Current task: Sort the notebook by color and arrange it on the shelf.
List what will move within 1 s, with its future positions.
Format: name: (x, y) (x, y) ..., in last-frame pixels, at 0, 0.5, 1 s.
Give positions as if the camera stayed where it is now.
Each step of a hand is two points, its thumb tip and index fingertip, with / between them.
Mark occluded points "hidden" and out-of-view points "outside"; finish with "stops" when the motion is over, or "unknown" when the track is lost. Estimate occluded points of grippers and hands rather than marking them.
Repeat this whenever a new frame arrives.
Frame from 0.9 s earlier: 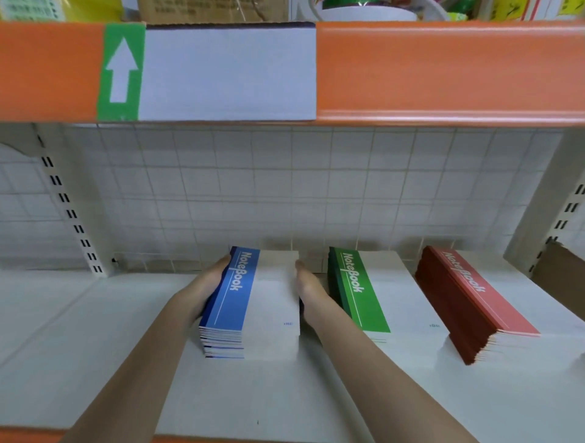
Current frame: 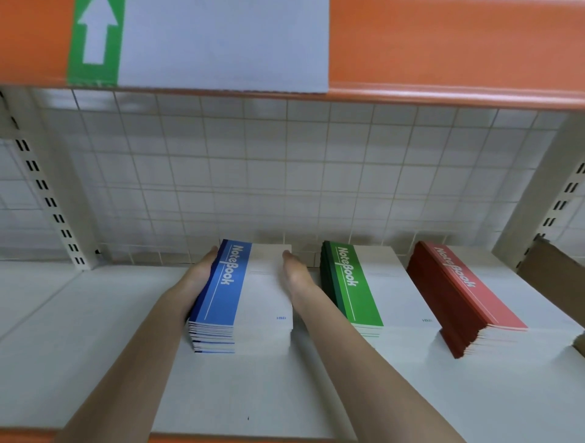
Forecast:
left hand: (220, 243)/(235, 273) (217, 242)/(235, 269) (210, 242)/(221, 255)

